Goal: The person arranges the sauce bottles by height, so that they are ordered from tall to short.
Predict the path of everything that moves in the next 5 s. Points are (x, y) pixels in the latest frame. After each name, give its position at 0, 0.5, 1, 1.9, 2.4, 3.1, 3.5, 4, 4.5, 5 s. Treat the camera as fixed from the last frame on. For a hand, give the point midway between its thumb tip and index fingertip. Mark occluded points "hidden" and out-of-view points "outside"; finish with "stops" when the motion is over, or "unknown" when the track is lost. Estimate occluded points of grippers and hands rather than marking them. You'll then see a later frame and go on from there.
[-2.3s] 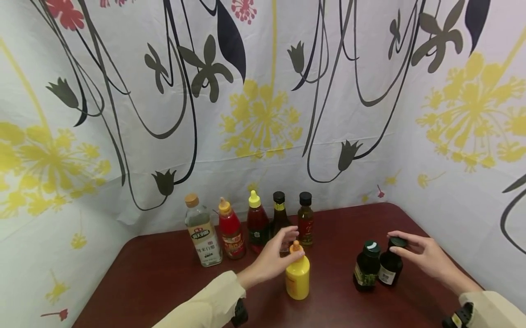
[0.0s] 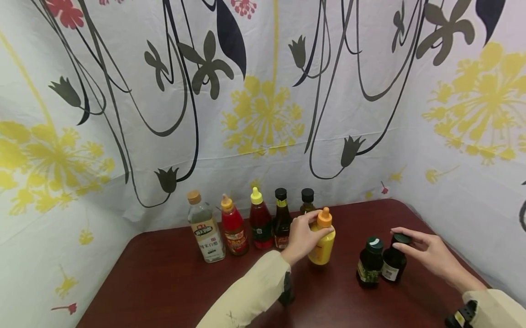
yellow squeeze bottle with orange cap: (322, 240) (331, 233) (331, 226) (332, 224) (332, 222) (332, 219) stops
left hand: (334, 219) (343, 212) (341, 208) (340, 209) (339, 206) (338, 204) (340, 201) (352, 210) (383, 240) (387, 244)

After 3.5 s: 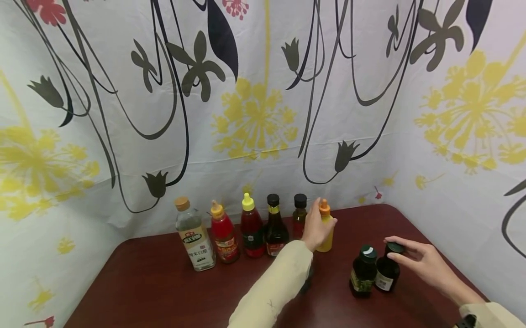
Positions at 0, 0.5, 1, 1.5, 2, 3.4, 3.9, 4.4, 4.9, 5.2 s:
dark jar with green label and green-white lid: (364, 272) (364, 272) (364, 272) (365, 271) (365, 270) (362, 260) (351, 247) (347, 237) stops
left hand: (333, 207) (346, 217) (377, 249) (381, 252) (381, 254) (379, 244) (366, 229) (361, 222) (358, 220) (358, 218)

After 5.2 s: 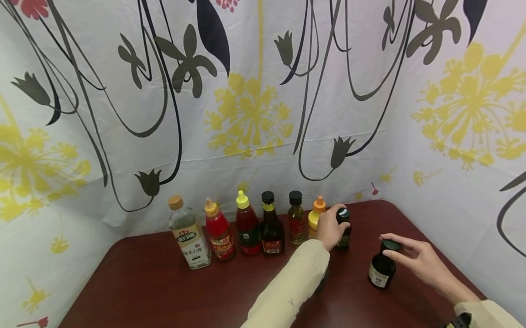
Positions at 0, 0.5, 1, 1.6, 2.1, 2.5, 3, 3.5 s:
small dark bottle with white label: (383, 266) (383, 266) (383, 265) (372, 242) (366, 233) (364, 231) stops
right hand: (389, 243) (388, 243) (388, 243) (378, 218) (370, 210) (368, 207) (365, 207) (364, 202)

